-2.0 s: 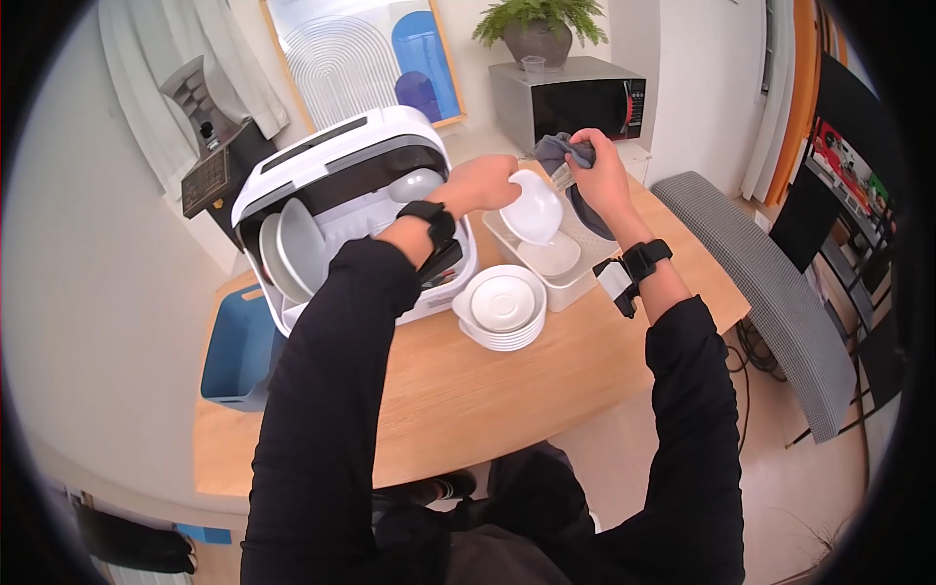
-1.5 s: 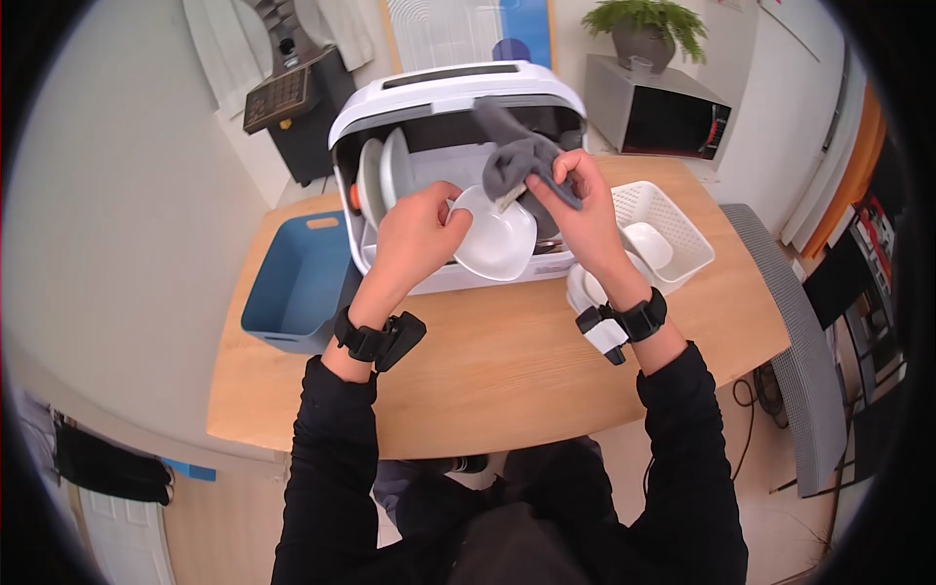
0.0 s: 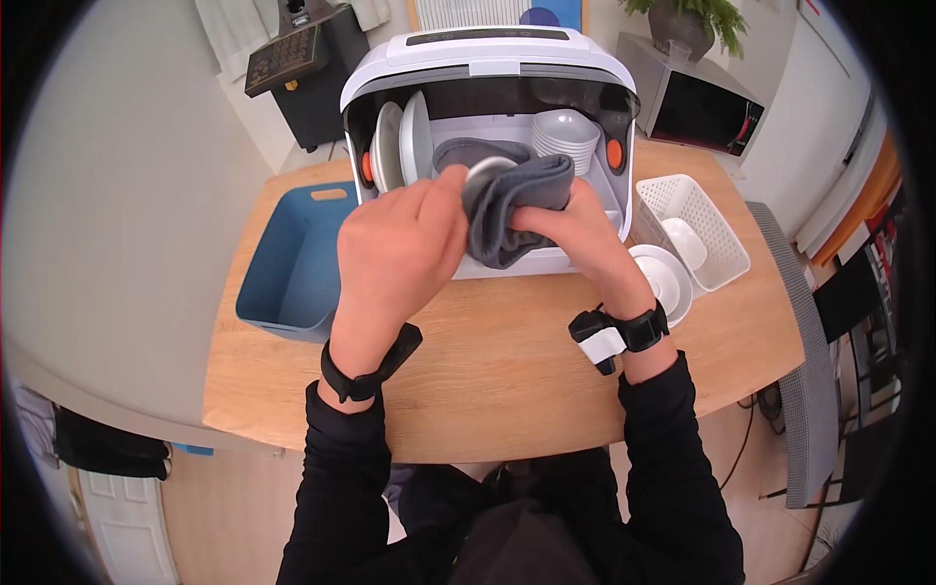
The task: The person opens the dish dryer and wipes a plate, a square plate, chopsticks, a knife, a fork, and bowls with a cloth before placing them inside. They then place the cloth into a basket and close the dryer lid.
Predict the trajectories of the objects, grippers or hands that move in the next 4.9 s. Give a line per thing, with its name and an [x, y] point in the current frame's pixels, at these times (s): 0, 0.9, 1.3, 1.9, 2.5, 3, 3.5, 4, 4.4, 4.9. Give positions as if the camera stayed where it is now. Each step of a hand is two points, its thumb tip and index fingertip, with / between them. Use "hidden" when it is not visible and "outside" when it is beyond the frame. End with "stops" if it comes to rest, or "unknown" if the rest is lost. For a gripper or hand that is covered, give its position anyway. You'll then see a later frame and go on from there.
gray cloth: [515, 202] [518, 174] [502, 200] [518, 197] [482, 182] [574, 139] [464, 190] [593, 134] [543, 225] [693, 204]
small white bowl: [490, 178] [492, 161] [487, 199] [487, 193] [463, 198] [453, 159] [440, 138] [520, 193] [544, 161] [568, 131]
left hand: [445, 203]/[463, 174] [452, 194]/[452, 166] [461, 218]/[466, 190] [460, 198]/[450, 208] [428, 169]/[451, 199] [398, 152]/[424, 156] [402, 162]/[426, 158] [489, 202]/[487, 197] [531, 264]/[529, 268] [558, 145]/[554, 139]
right hand: [510, 222]/[500, 193] [512, 195]/[521, 151] [505, 220]/[499, 163] [511, 214]/[501, 168] [512, 204]/[490, 157] [572, 162]/[596, 111] [503, 228]/[483, 196] [601, 146]/[607, 112] [581, 237]/[545, 220] [717, 229]/[702, 200]

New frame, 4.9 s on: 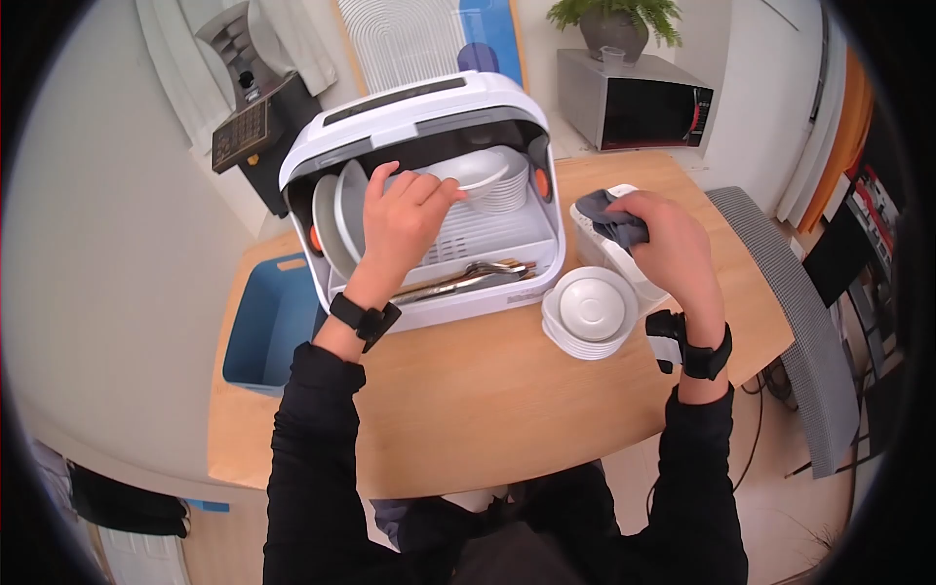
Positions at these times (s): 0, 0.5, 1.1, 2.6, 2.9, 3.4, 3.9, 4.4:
gray cloth: [611, 219] [659, 254] [686, 238] [497, 244] [408, 239] [442, 274] [440, 279] [439, 285]
small white bowl: [477, 175] [498, 162] stops
small white bowl: [630, 255] [630, 255] [630, 255] [484, 307] hidden hidden hidden [385, 247]
left hand: [460, 195]/[452, 191] [489, 177]/[483, 173] [562, 223]/[551, 217] [453, 279]/[450, 261] [385, 277]/[381, 259] [392, 291]/[403, 259] [379, 290]/[388, 258] [354, 268]/[344, 249]
right hand: [643, 238]/[619, 213] [683, 269]/[666, 253] [702, 249]/[696, 224] [518, 272]/[521, 223] [411, 298]/[404, 242] [418, 279]/[433, 233] [417, 276]/[419, 237] [418, 251]/[430, 237]

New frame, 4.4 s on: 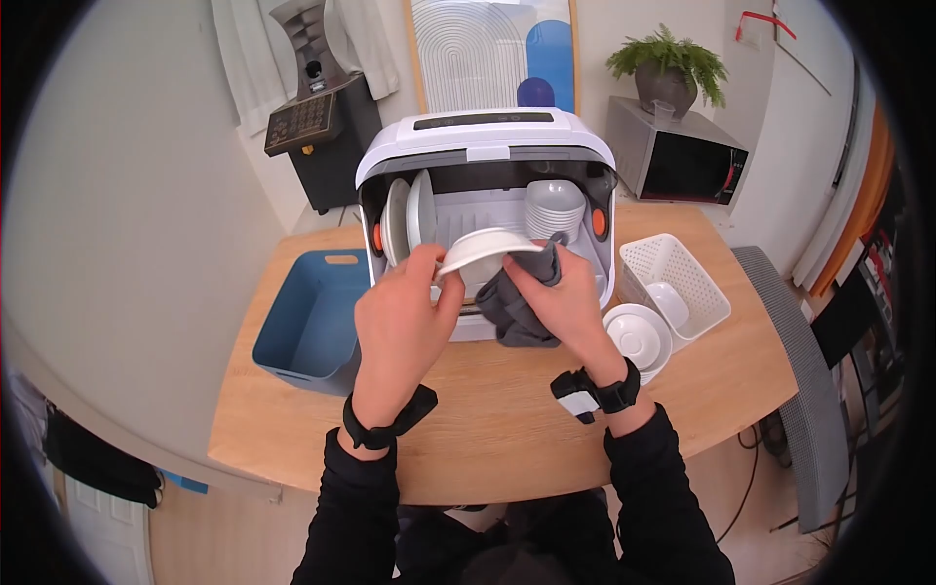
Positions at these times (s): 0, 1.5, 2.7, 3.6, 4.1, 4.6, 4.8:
gray cloth: [519, 300] [515, 246] [550, 266] [653, 250] [694, 280] stops
small white bowl: [486, 256] [482, 263] [501, 262] [529, 215] [558, 187] stops
left hand: [447, 271]/[442, 251] [481, 256]/[479, 242] [462, 247]/[471, 241] [497, 198]/[490, 214] [531, 167]/[523, 187] [532, 181]/[516, 187] [533, 182]/[513, 181]
right hand: [506, 266]/[515, 255] [509, 262]/[529, 225] [550, 229]/[519, 226] [662, 232]/[644, 228] [696, 276]/[706, 253] stops

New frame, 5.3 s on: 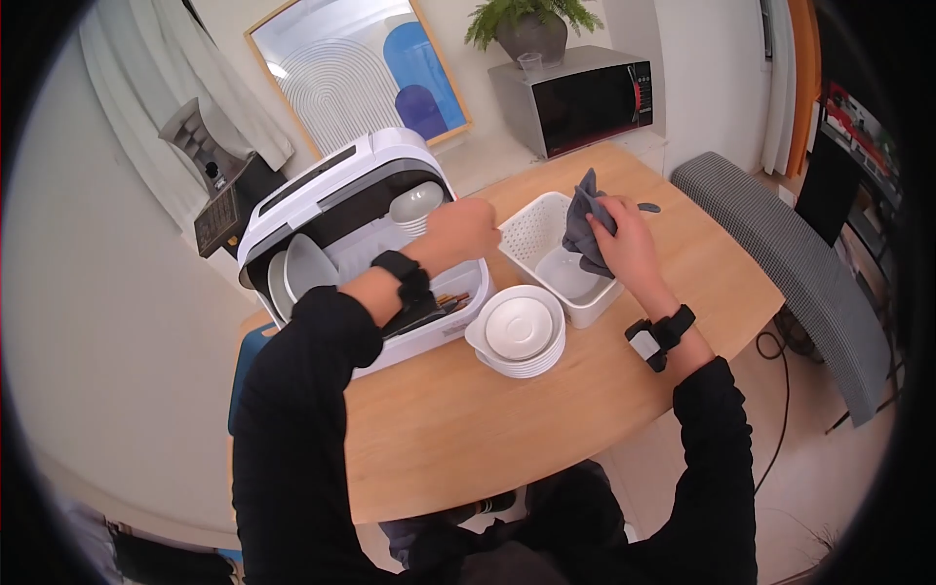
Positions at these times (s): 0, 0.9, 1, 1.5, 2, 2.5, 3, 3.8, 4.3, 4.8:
gray cloth: [588, 224] [596, 213] [604, 199] [392, 279] [369, 287] [342, 356] [348, 356] [338, 320] [331, 329] [332, 332]
small white bowl: [566, 272] [565, 256] [564, 235] [336, 343] [304, 358] [300, 357] [309, 338] [297, 325] [295, 332] [301, 332]
left hand: [488, 233]/[483, 232] [553, 237]/[549, 230] [542, 210]/[540, 201] [325, 335]/[327, 318] [294, 344]/[296, 332] [292, 342]/[296, 327] [306, 351]/[304, 333] [303, 339]/[294, 323] [309, 344]/[296, 325] [313, 348]/[306, 339]
right hand: [593, 218]/[597, 200] [599, 199]/[605, 188] [607, 178]/[609, 172] [387, 264]/[397, 245] [355, 307]/[365, 273] [330, 344]/[315, 283] [333, 348]/[336, 320] [333, 319]/[329, 284] [334, 324]/[324, 289] [347, 324]/[318, 303]

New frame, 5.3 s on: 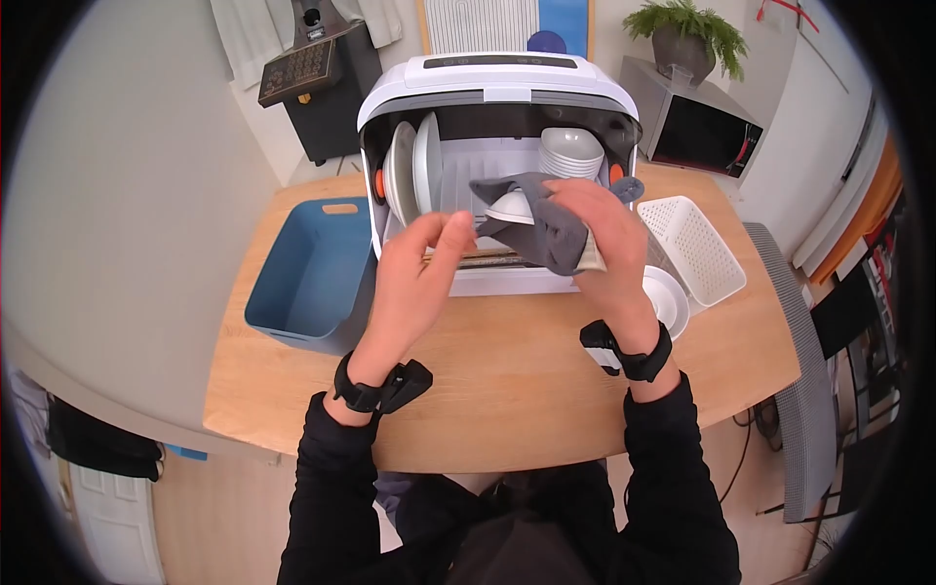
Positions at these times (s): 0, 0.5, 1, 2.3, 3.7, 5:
gray cloth: [544, 224] [527, 235] [506, 261] [530, 229] [692, 211] [719, 265]
small white bowl: [509, 209] [483, 231] [495, 213] [484, 240] [535, 167] [573, 143]
left hand: [481, 228]/[475, 245] [477, 231]/[486, 231] [510, 298]/[508, 265] [456, 221]/[460, 195] [499, 152]/[503, 164] [541, 128]/[520, 131]
right hand: [552, 232]/[541, 211] [496, 288]/[504, 218] [491, 258]/[513, 185] [533, 215]/[532, 196] [689, 227]/[697, 197] [720, 278]/[726, 251]

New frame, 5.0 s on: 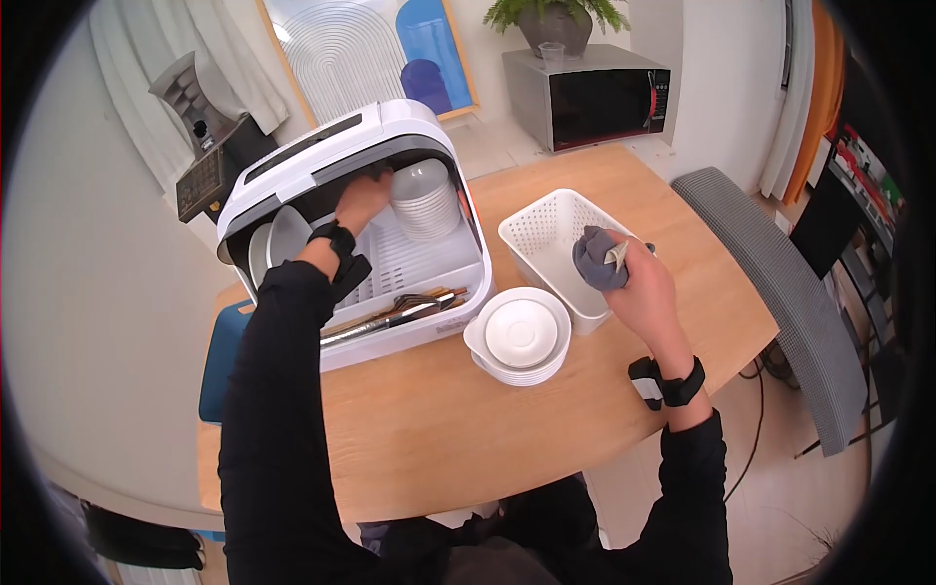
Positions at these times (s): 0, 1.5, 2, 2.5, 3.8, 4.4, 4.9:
gray cloth: [600, 257] [351, 300] [300, 304] [284, 310] [308, 311] [304, 320] [309, 297]
small white saucer: [521, 332] [333, 335] [303, 344] [273, 352] [265, 311] [256, 314] [252, 305]
left hand: [389, 177]/[378, 185] [314, 314]/[322, 305] [267, 294]/[282, 291] [260, 297]/[275, 297] [276, 316]/[265, 301] [255, 342]/[249, 334] [257, 323]/[246, 312]
right hand: [606, 272]/[604, 239] [365, 321]/[352, 260] [295, 341]/[296, 303] [290, 343]/[280, 310] [307, 315]/[288, 275] [303, 322]/[277, 285] [302, 314]/[279, 272]

